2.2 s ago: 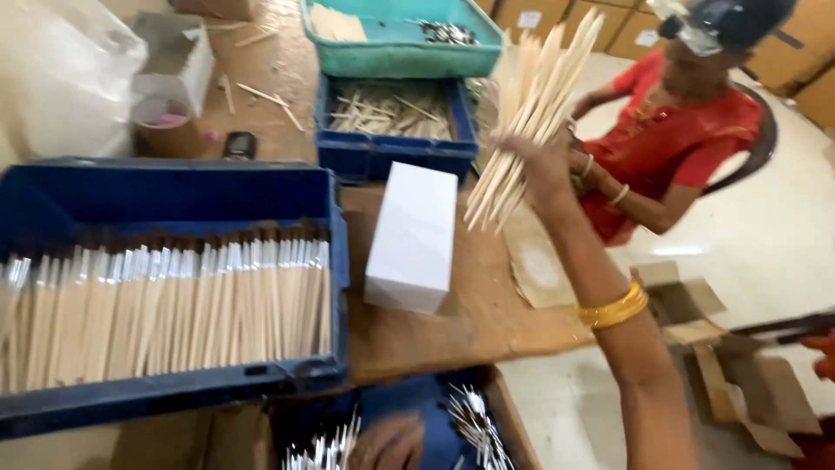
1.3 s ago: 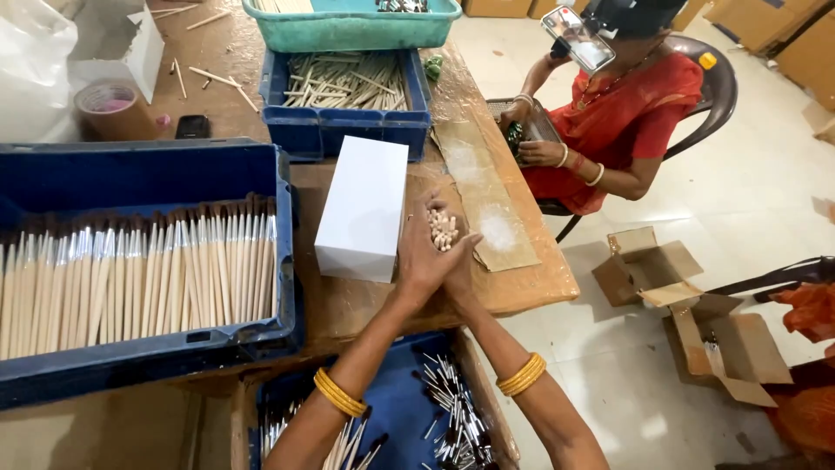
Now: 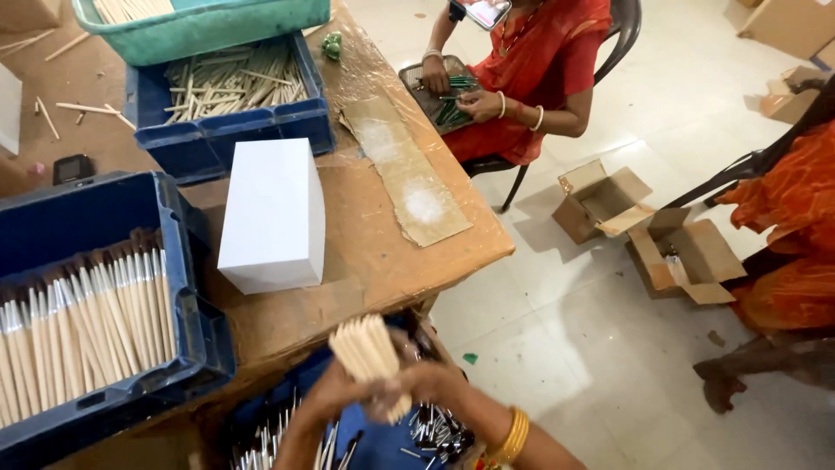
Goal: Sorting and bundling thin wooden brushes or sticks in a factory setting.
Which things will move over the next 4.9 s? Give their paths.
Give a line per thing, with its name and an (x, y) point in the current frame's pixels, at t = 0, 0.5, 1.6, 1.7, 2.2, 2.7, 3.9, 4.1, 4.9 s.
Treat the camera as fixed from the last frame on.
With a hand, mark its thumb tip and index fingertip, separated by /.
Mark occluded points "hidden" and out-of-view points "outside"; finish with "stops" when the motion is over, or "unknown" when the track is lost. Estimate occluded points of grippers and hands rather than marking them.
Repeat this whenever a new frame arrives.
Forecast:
bundle of wooden brush handles: (370, 363) (348, 423) (347, 455) (351, 453) (360, 454) (368, 445) (359, 458) (360, 460) outside
left hand: (388, 384)/(394, 340) (364, 414)/(356, 399) (366, 458)/(361, 434) (372, 459)/(367, 433) (376, 455)/(373, 431) (378, 445)/(341, 441) (377, 458)/(358, 435) (375, 455)/(342, 449) outside/(365, 459)

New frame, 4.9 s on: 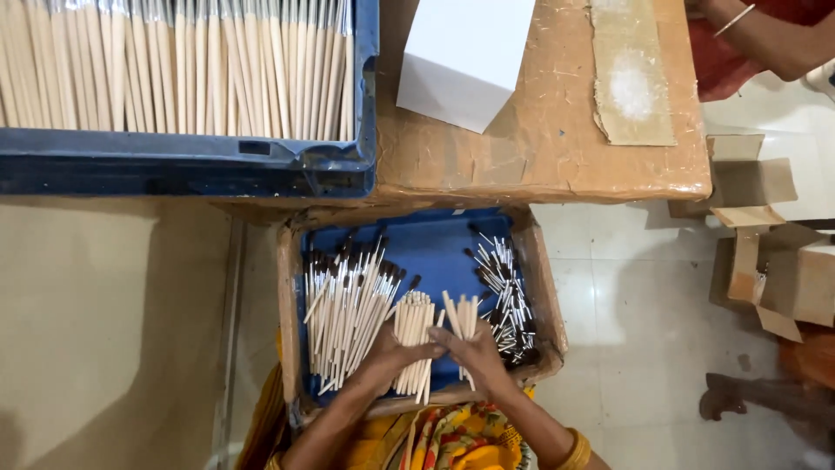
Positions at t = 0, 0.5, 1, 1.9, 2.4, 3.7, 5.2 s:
bundle of wooden brush handles: (415, 342) (409, 345) (410, 334) (415, 336) (415, 344) (414, 351) (458, 322)
left hand: (440, 348)/(415, 325) (427, 345)/(411, 324) (426, 332)/(393, 317) (436, 340)/(431, 321) (431, 339)/(411, 319) (415, 354)/(416, 329) (418, 351)/(420, 314)
right hand: (439, 329)/(440, 330) (460, 329)/(459, 333) (447, 367)/(428, 348) (451, 317)/(449, 326) (464, 322)/(460, 324) (434, 373)/(431, 342) (441, 328)/(438, 310)

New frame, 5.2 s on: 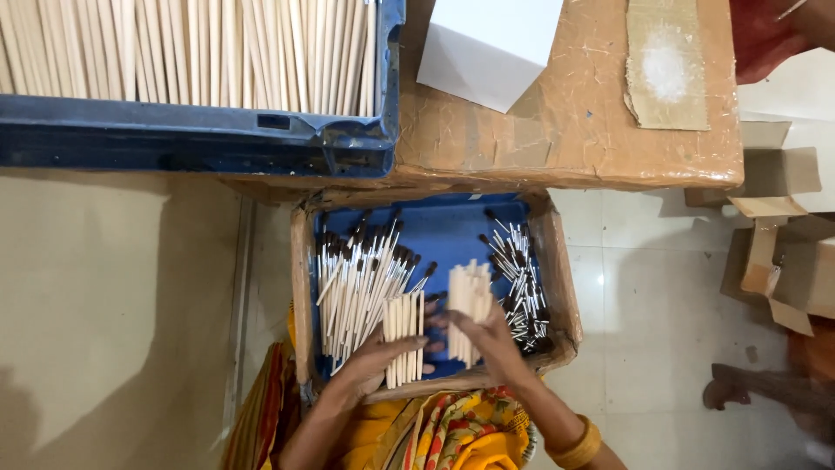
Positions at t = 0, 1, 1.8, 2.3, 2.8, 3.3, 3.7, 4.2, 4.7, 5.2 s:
bundle of wooden brush handles: (467, 313) (437, 359) (445, 335) (460, 317) (436, 364) (478, 314) (472, 330) (450, 358) (464, 329) (452, 368)
left hand: (426, 341)/(428, 304) (418, 347)/(419, 312) (421, 346)/(423, 313) (430, 342)/(428, 308) (421, 349)/(432, 313) (428, 334)/(441, 302) (422, 335)/(439, 310) (427, 343)/(438, 316) (440, 339)/(439, 312) (427, 348)/(446, 309)
right hand: (450, 319)/(447, 300) (450, 359)/(430, 343) (441, 332)/(443, 306) (437, 328)/(435, 314) (439, 353)/(428, 334) (452, 325)/(448, 306) (454, 341)/(455, 321) (447, 358)/(434, 337) (446, 331)/(448, 307) (433, 367)/(434, 341)

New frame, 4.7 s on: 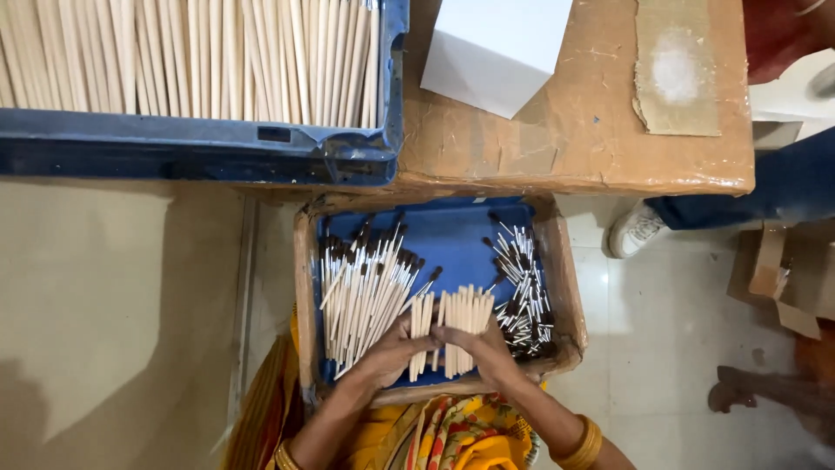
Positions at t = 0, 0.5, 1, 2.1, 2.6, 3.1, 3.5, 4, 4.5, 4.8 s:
bundle of wooden brush handles: (465, 329) (453, 368) (467, 317) (613, 96) (604, 113) (557, 121) (579, 266) (640, 115) (659, 100) (752, 30)
white cardboard box: (494, 47) (494, 47) (494, 47) (494, 47) (494, 47) (494, 47) (494, 47) (494, 47) outside outside
left hand: (441, 339)/(440, 312) (427, 348)/(446, 309) (438, 336)/(442, 291) (602, 175)/(575, 39) (653, 163)/(678, 38) (610, 108)/(614, 20) (631, 264)/(659, 211) (589, 128)/(513, 1) (541, 81)/(457, 6) (505, 41)/outside
right hand: (446, 331)/(449, 307) (434, 367)/(435, 342) (443, 328)/(446, 305) (549, 123)/(562, 94) (559, 137)/(560, 81) (520, 186)/(562, 118) (526, 347)/(512, 334) (621, 88)/(642, 91) (646, 62)/(663, 71) outside

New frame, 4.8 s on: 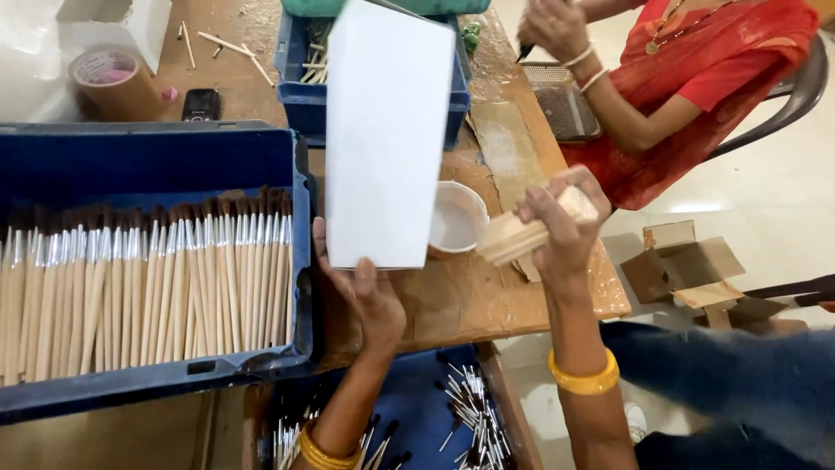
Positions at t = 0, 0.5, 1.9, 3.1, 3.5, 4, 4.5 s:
bundle of wooden brush handles: (536, 225) (450, 206) (463, 214) (571, 231) (570, 232) (564, 228) (561, 229)
white cardboard box: (388, 137) (368, 128) (403, 123) (443, 217) (382, 203) stops
left hand: (369, 257)/(321, 224) (356, 236)/(354, 209) (366, 226)/(347, 196) (462, 309)/(406, 254) (431, 288)/(365, 241) (545, 180)/(534, 189) (549, 279)/(539, 267)
right hand: (528, 190)/(546, 196) (422, 190)/(437, 190) (447, 206)/(463, 203) (560, 204)/(576, 207) (556, 207)/(572, 211) (550, 203)/(564, 209) (550, 203)/(564, 209)

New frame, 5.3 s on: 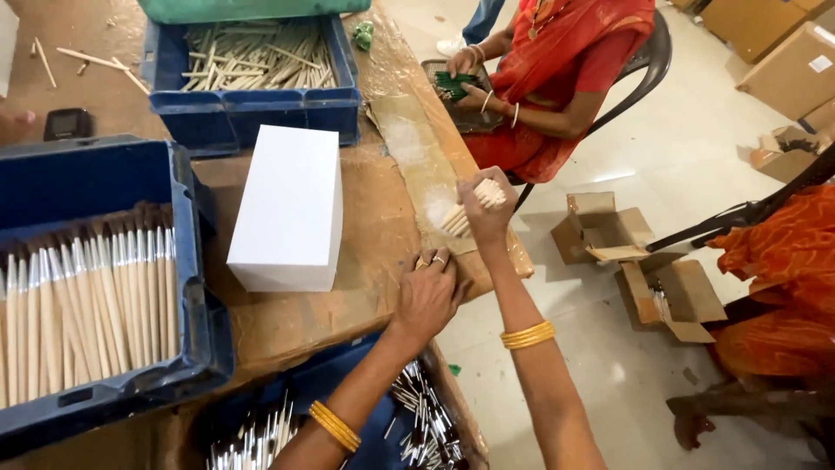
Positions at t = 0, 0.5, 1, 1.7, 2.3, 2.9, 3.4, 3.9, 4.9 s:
bundle of wooden brush handles: (474, 206) (516, 304) outside outside outside outside outside outside outside
brush head with metal ferrule: hidden hidden hidden hidden hidden hidden (366, 396) (352, 441) hidden
left hand: (467, 284)/(449, 263) (457, 350)/(454, 348) outside/(357, 460) outside outside outside outside outside outside
right hand: (463, 185)/(475, 188) (536, 292)/(541, 297) outside (385, 363)/(383, 352) (378, 405)/(375, 406) (387, 385)/(383, 377) (370, 388)/(371, 383) (352, 432)/(355, 438) (367, 395)/(362, 399)

